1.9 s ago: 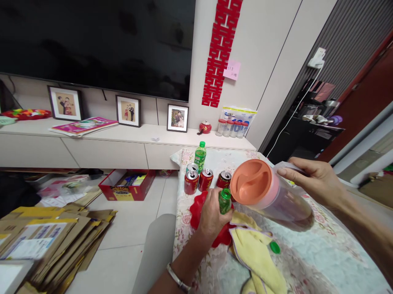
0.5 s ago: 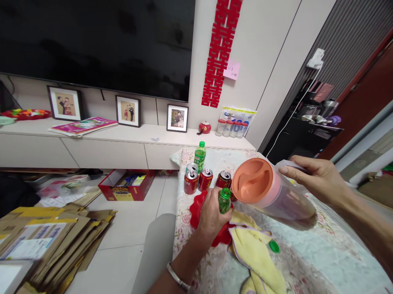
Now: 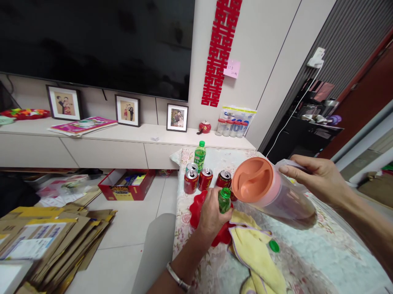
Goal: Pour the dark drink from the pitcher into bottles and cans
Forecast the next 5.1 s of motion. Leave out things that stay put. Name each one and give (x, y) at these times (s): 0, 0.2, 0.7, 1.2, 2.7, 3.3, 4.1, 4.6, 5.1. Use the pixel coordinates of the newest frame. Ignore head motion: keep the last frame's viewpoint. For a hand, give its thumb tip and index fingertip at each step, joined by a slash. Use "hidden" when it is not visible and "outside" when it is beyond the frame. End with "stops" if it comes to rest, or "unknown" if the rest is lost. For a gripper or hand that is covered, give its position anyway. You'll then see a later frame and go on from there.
green bottle cap: (274, 246) (274, 246) (274, 246) (274, 246) (274, 246) (274, 246) (277, 247) (265, 223) (248, 187)
right hand: (276, 168)/(295, 179) (276, 167)/(295, 179) (276, 168)/(293, 179) (276, 167)/(292, 178) (304, 177)/(311, 195) (293, 189)/(287, 191) (275, 238)/(276, 231) unknown

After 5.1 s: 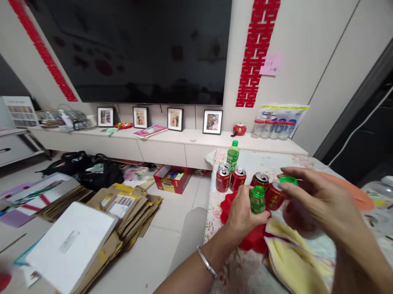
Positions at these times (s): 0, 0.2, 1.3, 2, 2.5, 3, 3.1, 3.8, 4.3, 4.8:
green bottle cap: (288, 181) (277, 182) (270, 183) (260, 187) (264, 188) (264, 188) (264, 187) stops
right hand: (282, 184)/(282, 177) (271, 180)/(270, 177) (268, 186)/(263, 182) (260, 190)/(250, 187) (261, 191)/(252, 188) (259, 190)/(262, 190) (259, 190)/(260, 189) (260, 191)/(253, 189) (261, 191)/(251, 182) (261, 190)/(249, 180)

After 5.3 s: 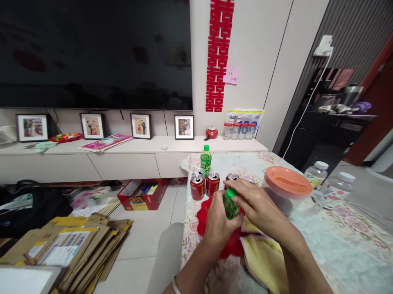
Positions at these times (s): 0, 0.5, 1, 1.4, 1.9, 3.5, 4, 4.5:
left hand: (239, 211)/(229, 196) (240, 212)/(230, 196) (240, 211)/(230, 196) (239, 212)/(229, 196) (239, 212)/(229, 196) outside unknown
right hand: (233, 194)/(219, 184) (233, 193)/(220, 184) (231, 195)/(222, 182) (230, 195)/(222, 180) (229, 194)/(224, 177) unknown

